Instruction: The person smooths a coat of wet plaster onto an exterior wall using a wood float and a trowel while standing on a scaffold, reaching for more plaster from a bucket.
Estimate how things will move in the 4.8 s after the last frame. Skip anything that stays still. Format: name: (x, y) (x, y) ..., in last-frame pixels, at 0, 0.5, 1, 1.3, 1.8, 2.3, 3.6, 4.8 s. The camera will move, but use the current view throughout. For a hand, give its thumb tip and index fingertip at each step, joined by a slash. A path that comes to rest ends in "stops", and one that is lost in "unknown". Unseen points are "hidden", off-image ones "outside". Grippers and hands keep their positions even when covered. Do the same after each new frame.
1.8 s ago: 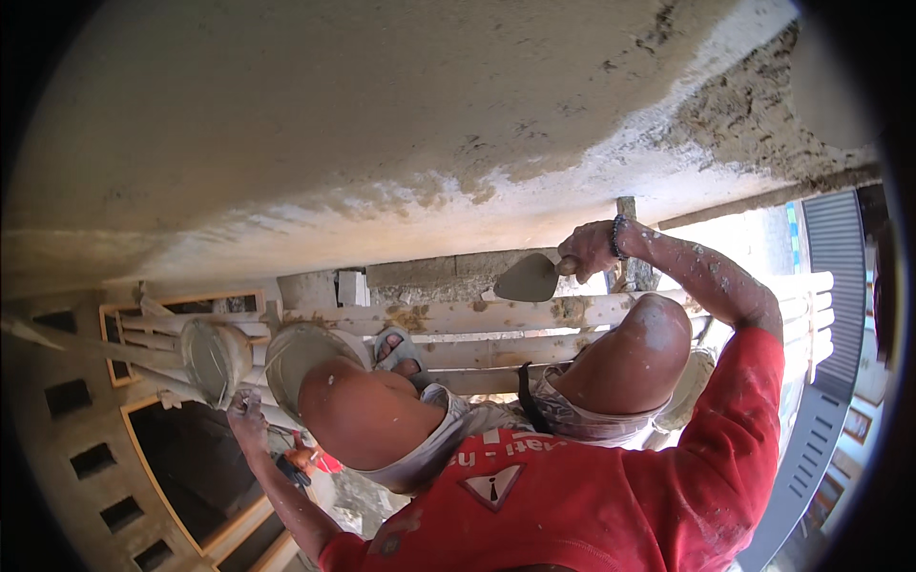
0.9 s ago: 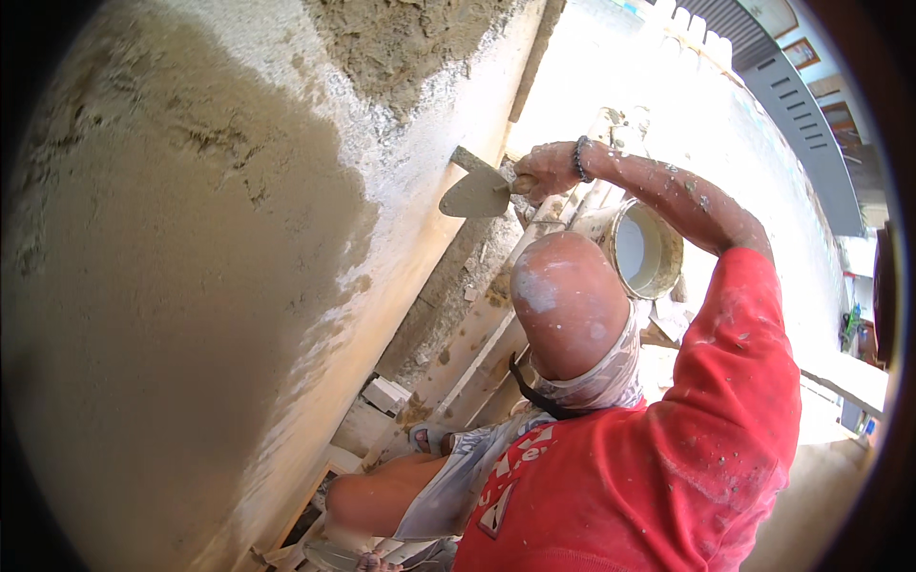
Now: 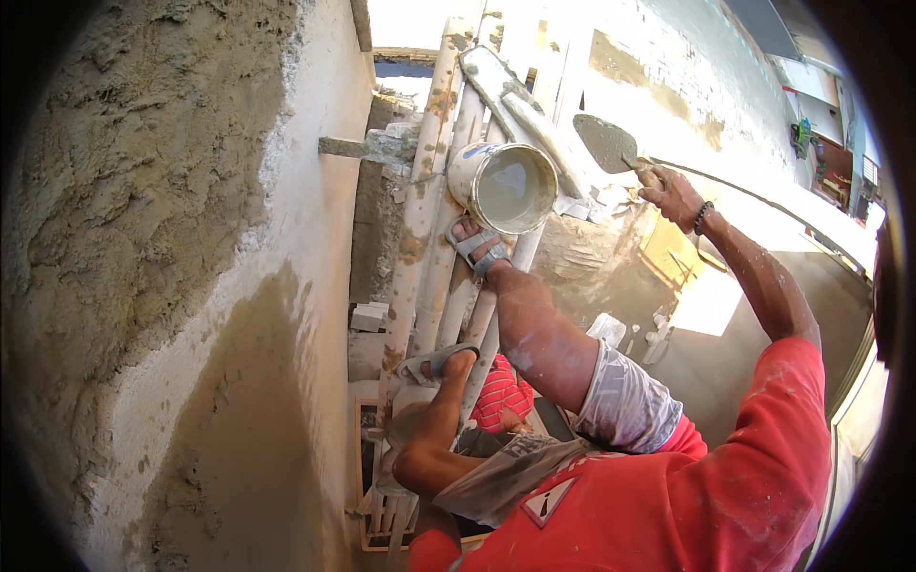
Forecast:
steel trowel with wooden handle: (613, 147) (626, 234) (564, 113) (560, 98) (550, 65) (577, 186) (673, 293) (678, 344)
plaster bucket with rope handle: (408, 425) (417, 419) (420, 415) (420, 416) (421, 418) (406, 378) (426, 281) (455, 280)
left hand: (419, 450)/(421, 449) (427, 450)/(429, 449) (431, 450)/(433, 452) (433, 448)/(434, 450) (422, 461)/(429, 466) (413, 446)/(419, 446) (457, 294)/(437, 290) (441, 321)/(422, 303)
right hand: (642, 193)/(650, 188) (645, 282)/(642, 275) (563, 166)/(576, 151) (559, 150)/(571, 131) (558, 118)/(566, 104) (599, 247)/(604, 238) (667, 355)/(672, 343) (671, 389)/(674, 380)

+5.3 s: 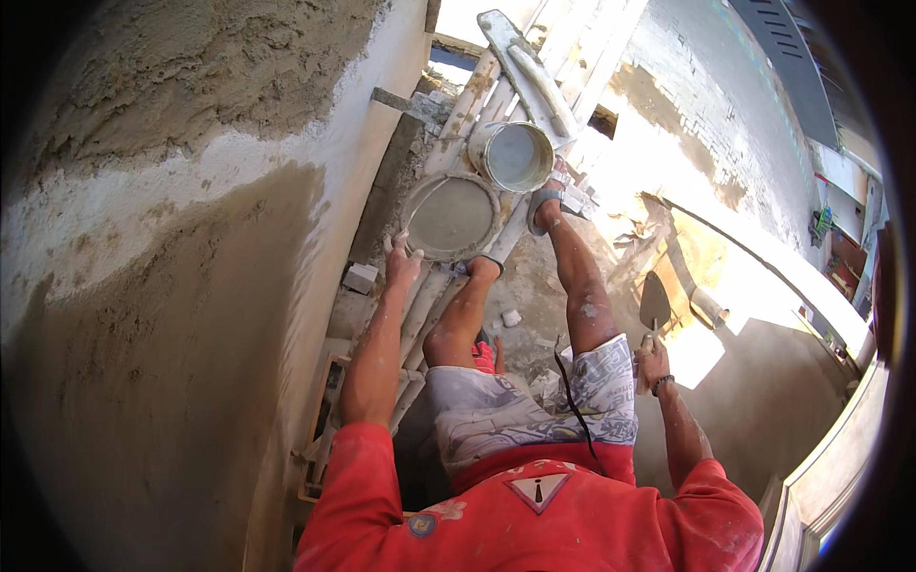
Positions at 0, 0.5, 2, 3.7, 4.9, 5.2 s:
steel trowel with wooden handle: (654, 307) (536, 225) (467, 171) (453, 182) (449, 199) (453, 189)
left hand: (420, 252)/(403, 231) (428, 258)/(406, 247) (407, 230)/(408, 227) (404, 225)/(403, 221) stops
right hand: (642, 345)/(643, 342) (579, 249)/(575, 230) (481, 131)/(467, 136) (471, 157)/(452, 156) (468, 168)/(445, 172) (473, 167)/(450, 169)

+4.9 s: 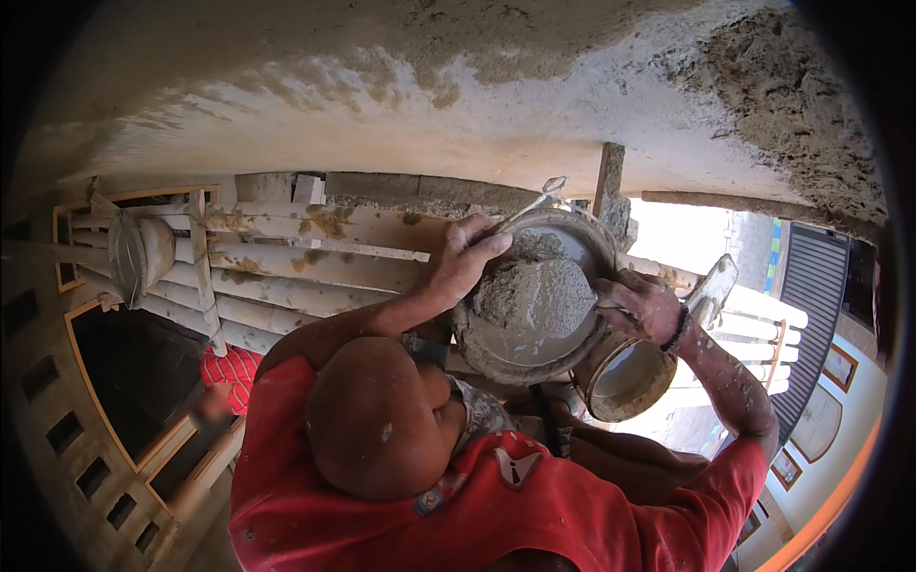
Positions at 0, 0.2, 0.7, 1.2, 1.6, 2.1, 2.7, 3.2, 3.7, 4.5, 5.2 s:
steel trowel with wooden handle: (547, 299) (568, 302) (673, 147) hidden hidden (744, 61) hidden hidden (709, 59) hidden (601, 271)
left hand: (505, 238)/(506, 237) (500, 241)/(500, 239) (490, 228)/(494, 227) (489, 227)/(490, 225) (488, 225)/(490, 220) (492, 227)/(493, 223) (489, 222)/(489, 220) (488, 226)/(489, 225) (487, 224)/(485, 221) (487, 225)/(488, 225) (497, 228)/(499, 229)
right hand: (610, 314)/(600, 282) (612, 320)/(608, 288) (704, 239)/(720, 191) unknown

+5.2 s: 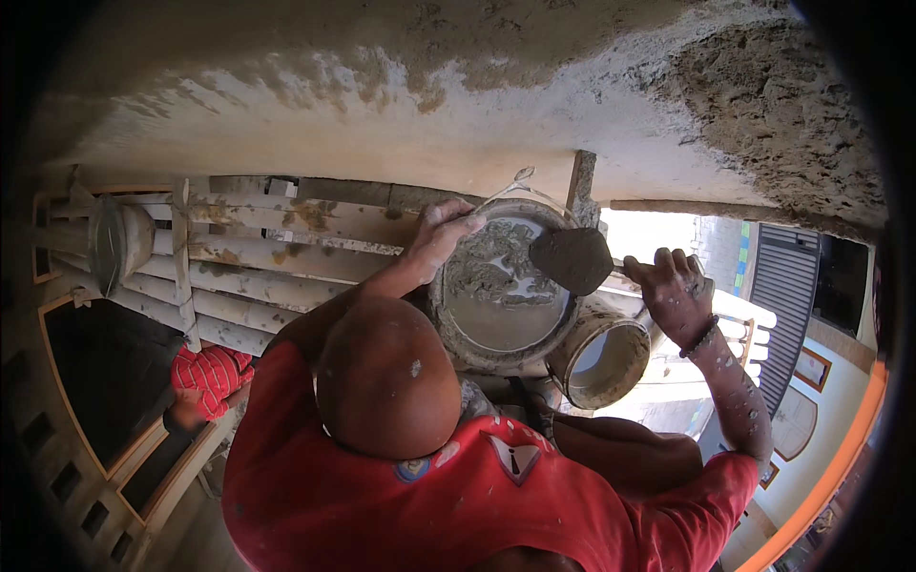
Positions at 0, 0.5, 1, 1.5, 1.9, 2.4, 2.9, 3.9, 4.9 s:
steel trowel with wooden handle: (577, 260) (537, 281) (554, 271) outside hidden hidden hidden hidden (544, 288)
right hand: (649, 283)/(632, 264) (596, 294)/(577, 274) (596, 298)/(592, 271) (726, 117)/(738, 68) unknown

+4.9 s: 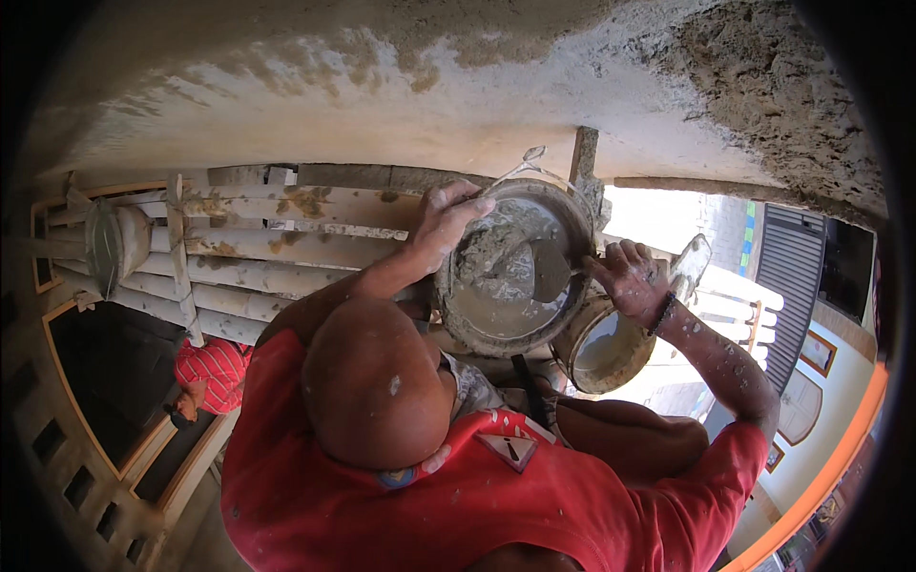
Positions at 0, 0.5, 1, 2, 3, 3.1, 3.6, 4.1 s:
steel trowel with wooden handle: (548, 269) (550, 264) (667, 112) hidden hidden hidden hidden (772, 39)
plaster bucket with rope handle: (512, 267) (514, 267) (509, 261) (511, 254) (508, 255) (511, 253) (512, 245) (515, 239)
left hand: (491, 203)/(491, 202) (488, 201)/(487, 201) (477, 198)/(478, 193) (472, 196)/(467, 188) (475, 200)/(474, 197) (473, 200)/(473, 197) (474, 197)/(474, 193) (479, 192)/(482, 187)
right hand: (614, 280)/(590, 259) (600, 281)/(592, 256) (686, 199)/(706, 153) unknown

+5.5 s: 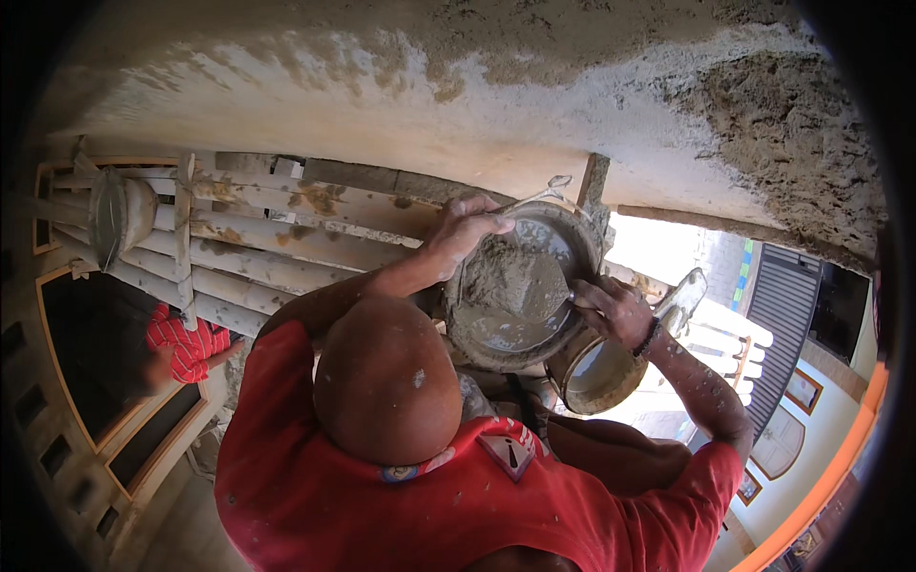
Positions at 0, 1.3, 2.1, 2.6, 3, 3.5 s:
plaster bucket with rope handle: (518, 283) (527, 256) (531, 253) (532, 259) stops
left hand: (507, 223)/(506, 222) (484, 219)/(486, 212) (484, 220)/(487, 209) (491, 224)/(493, 212) (494, 225)/(498, 212) (495, 231)/(499, 216)

